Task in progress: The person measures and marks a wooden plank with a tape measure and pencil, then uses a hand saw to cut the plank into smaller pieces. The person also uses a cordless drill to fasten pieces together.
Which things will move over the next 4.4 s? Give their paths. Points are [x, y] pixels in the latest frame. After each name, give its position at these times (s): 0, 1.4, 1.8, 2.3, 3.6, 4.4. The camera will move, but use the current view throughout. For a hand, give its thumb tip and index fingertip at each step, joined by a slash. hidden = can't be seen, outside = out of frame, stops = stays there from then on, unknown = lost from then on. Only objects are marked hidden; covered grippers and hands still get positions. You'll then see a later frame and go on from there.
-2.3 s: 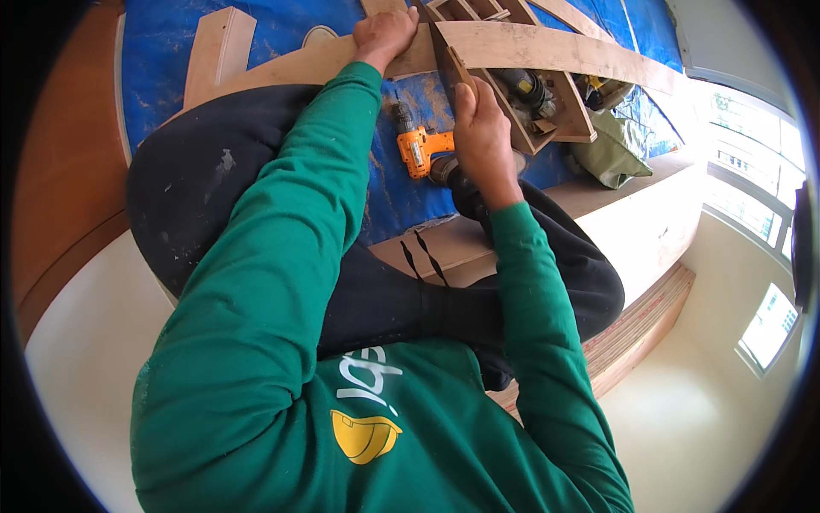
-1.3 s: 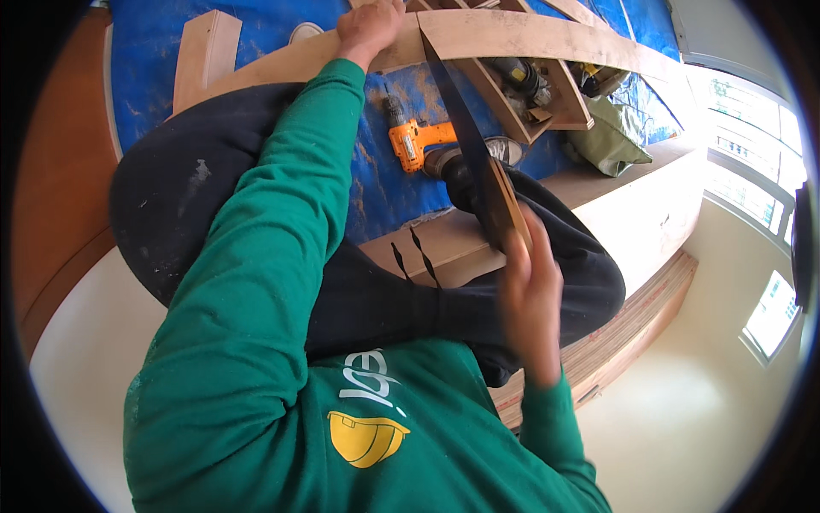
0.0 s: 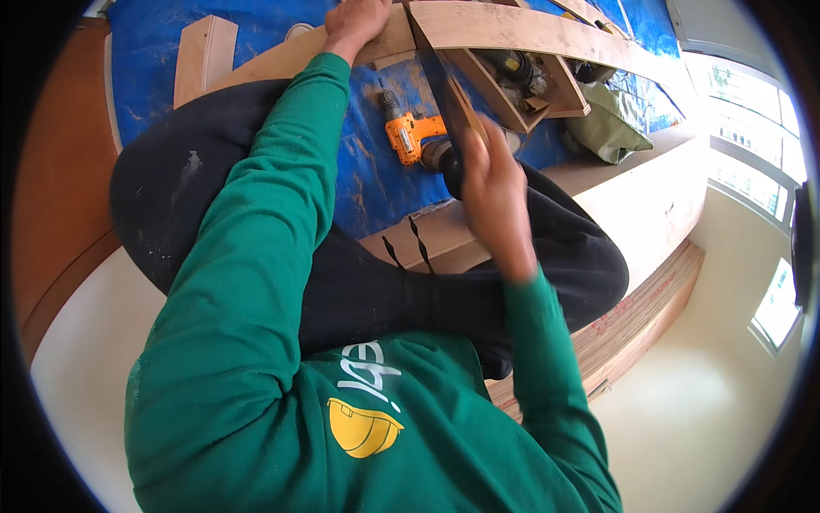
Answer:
hand saw with wooden handle: [443, 92] [606, 323] [569, 297] [569, 294] [576, 293] [625, 318]
long plywood plank with a dark stain: [545, 31] [542, 45] [527, 26] [524, 41] outside [450, 29]
medium plywood plank: [288, 62] [252, 66] stops
left hand: outside/[366, 10] [426, 43]/[417, 49] [346, 20]/[339, 24] [398, 43]/[370, 16] outside outside
right hand: [470, 134]/[475, 119] [585, 332]/[603, 333] [519, 308]/[544, 309] [511, 308]/[537, 306] [516, 304]/[544, 303] [590, 331]/[607, 333]

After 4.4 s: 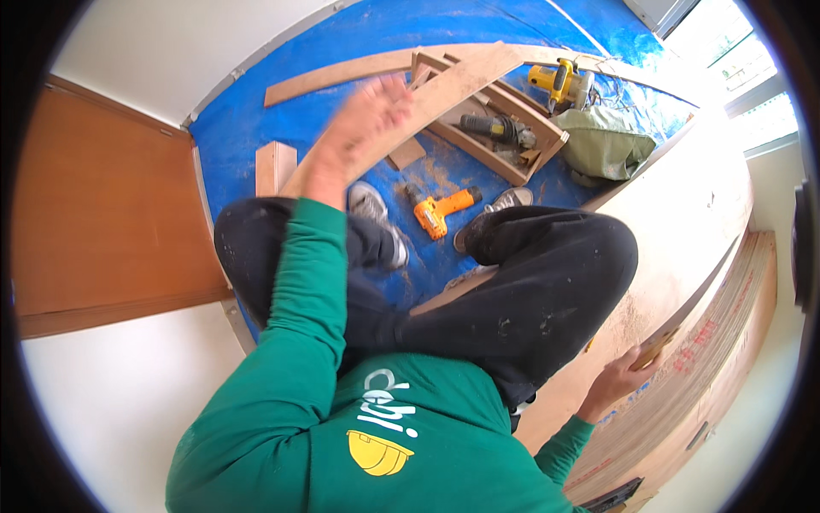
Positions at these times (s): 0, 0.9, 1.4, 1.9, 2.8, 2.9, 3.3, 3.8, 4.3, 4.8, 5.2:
hand saw with wooden handle: [679, 321] [440, 117] [458, 131] [466, 139] [473, 143] [487, 162] [416, 103] [438, 114] [467, 139] [465, 137] [413, 96]
long plywood plank with a dark stain: [404, 118] [378, 153] [377, 153] [378, 153] [386, 146] [390, 142] [387, 144] stops
left hand: [402, 89]/[404, 83] [407, 102]/[401, 119] [409, 101]/[404, 114] [408, 100]/[404, 115] [406, 102]/[400, 118] [405, 104]/[398, 120] [403, 103]/[397, 121] [401, 100]/[400, 115] [400, 101]/[398, 118] stops
right hand: [642, 350]/[665, 347] [481, 164]/[485, 145] [516, 188]/[516, 166] [518, 192]/[519, 171] [503, 185]/[504, 154] [506, 192]/[505, 161] [428, 126]/[436, 113] [462, 144]/[466, 126] [510, 185]/[508, 159] [510, 186]/[508, 158] [431, 116]/[435, 105]

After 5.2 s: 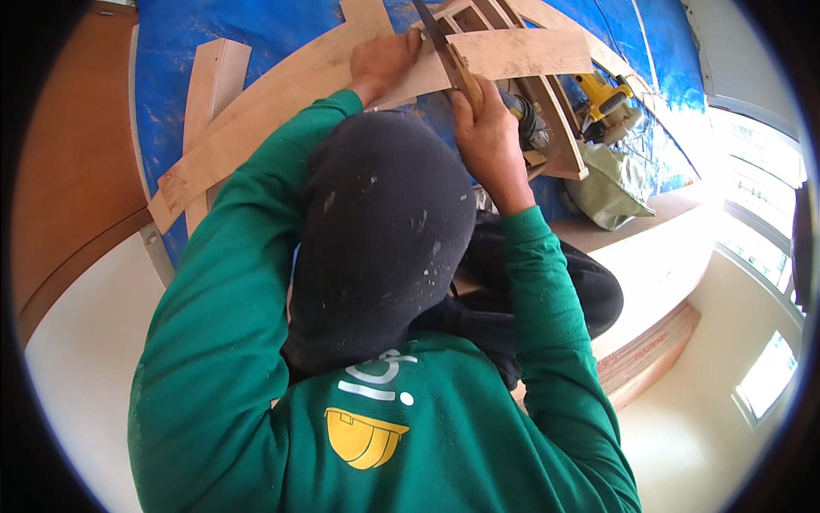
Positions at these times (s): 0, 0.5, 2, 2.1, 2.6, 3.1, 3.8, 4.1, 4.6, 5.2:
hand saw with wooden handle: [447, 54] [446, 58] [489, 153] [489, 153] [437, 46] [448, 68] [421, 18] [487, 129] [456, 77] [460, 81]
long plywood plank with a dark stain: [365, 80] [365, 80] [362, 84] [361, 86] [356, 74] [357, 73] [349, 68] stops
left hand: [419, 31]/[401, 52] [420, 32]/[405, 48] [423, 34]/[412, 49] [423, 35]/[411, 51] [413, 20]/[401, 39] [413, 23]/[401, 40] [402, 15]/[394, 35] stops
right hand: [459, 98]/[471, 81] [462, 107]/[472, 87] [521, 265]/[535, 230] [522, 257]/[536, 221] [461, 105]/[472, 72] [483, 140]/[486, 95] [448, 74]/[452, 41] [535, 244]/[543, 192] [503, 175]/[506, 125] [511, 180]/[515, 128]

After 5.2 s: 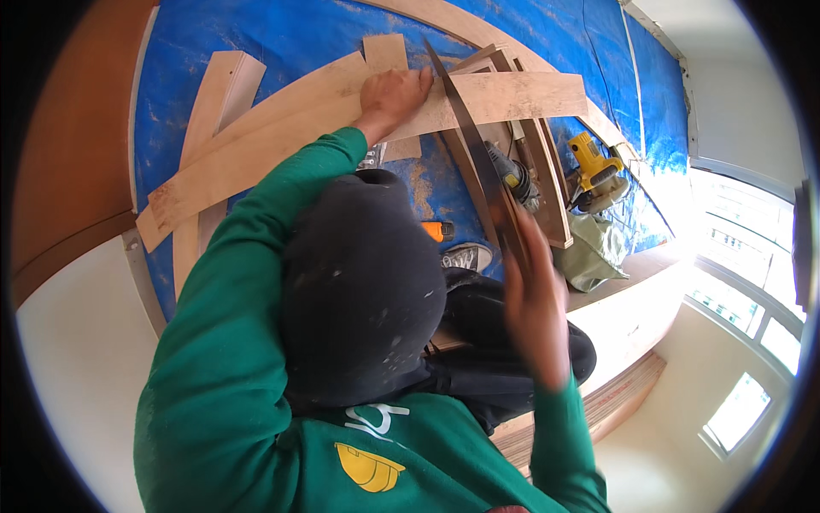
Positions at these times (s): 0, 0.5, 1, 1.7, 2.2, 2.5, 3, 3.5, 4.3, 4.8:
hand saw with wooden handle: [482, 160] [461, 104] [447, 75] [469, 139] [451, 93] [485, 178] [492, 204] [482, 179] [482, 180] [497, 215]
right hand: [514, 260]/[526, 214] [490, 179]/[497, 136] [470, 133]/[479, 100] [501, 225]/[509, 178] [473, 146]/[481, 111] [521, 278]/[534, 232] [525, 321]/[539, 277] [511, 272]/[523, 227] [514, 267]/[527, 221] [529, 334]/[546, 288]

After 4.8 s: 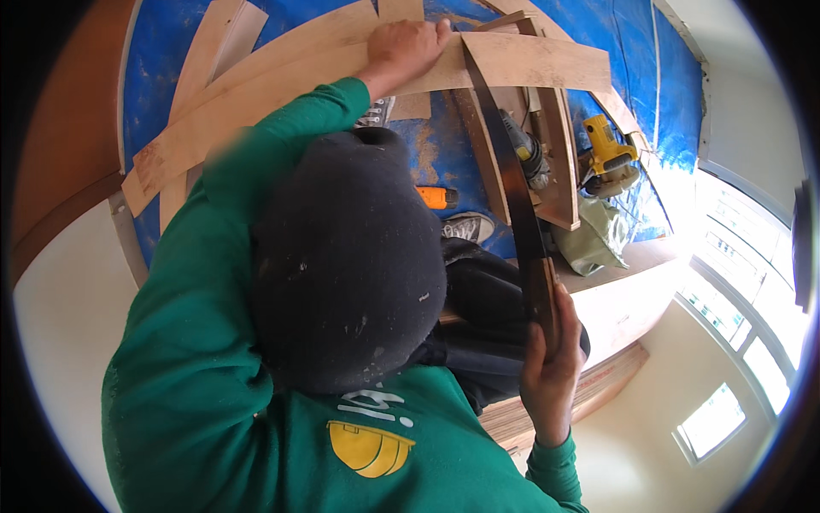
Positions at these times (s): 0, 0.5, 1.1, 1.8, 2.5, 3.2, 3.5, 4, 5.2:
hand saw with wooden handle: [515, 192] [504, 156] [503, 173] [503, 178] [478, 84] [475, 95] [482, 107] [536, 251] [561, 300]
long plywood plank with a dark stain: [372, 71] [368, 69] [369, 72] [371, 74] [368, 76] [363, 62] [361, 67] [383, 36] [369, 49]
left hand: [443, 26]/[420, 46] [447, 22]/[423, 44] [449, 28]/[424, 48] [447, 31]/[422, 50] [448, 32]/[424, 48] [438, 17]/[414, 37] [429, 83]/[430, 19] [438, 60]/outside [500, 46]/outside
right hand: [535, 322]/[559, 277] [527, 269]/[547, 224] [524, 289]/[546, 246] [519, 274]/[538, 232] [494, 163]/[506, 125] [493, 182]/[509, 143] [493, 198]/[515, 163] [521, 336]/[555, 303] [500, 356]/[552, 328]

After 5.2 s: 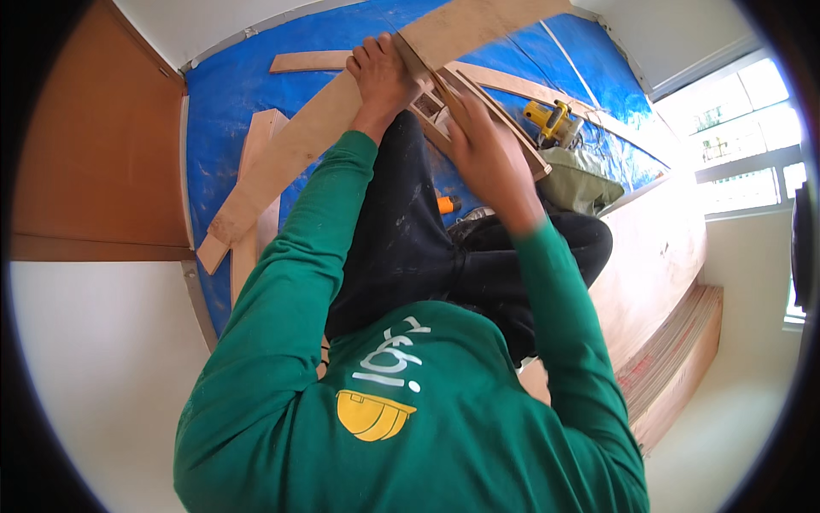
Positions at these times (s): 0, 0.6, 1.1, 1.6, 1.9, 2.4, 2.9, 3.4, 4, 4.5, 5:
hand saw with wooden handle: [430, 77] [405, 68] [437, 113] [484, 190] [389, 56] [405, 77] [503, 115] [654, 252] [595, 305] [614, 277] [610, 281]
long plywood plank with a dark stain: [359, 96] [346, 95] [346, 103] [339, 103] [340, 91] [340, 92] [301, 112] [257, 184] [261, 200] [271, 192] [271, 192]
short plywood offcut: hidden hidden hidden hidden hidden hidden [420, 118] [420, 118] [420, 118] [422, 115] [384, 100]
left hand: [414, 72]/[386, 41] [399, 79]/[370, 46] [400, 89]/[367, 51] [395, 94]/[361, 54] [396, 85]/[359, 53] [388, 100]/[359, 59] [371, 96]/[337, 53] [343, 124]/[318, 98] [358, 158]/[341, 123] [415, 160]/[385, 126] [392, 161]/[383, 153]
right hand: [452, 136]/[462, 109] [429, 109]/[438, 94] [469, 166]/[477, 133] [512, 268]/[522, 222] [406, 102]/[417, 88] [439, 158]/[447, 124] [524, 175]/[527, 162] [635, 298]/[649, 292] [555, 343]/[569, 337] [535, 351]/[556, 337] [573, 319]/[580, 312]

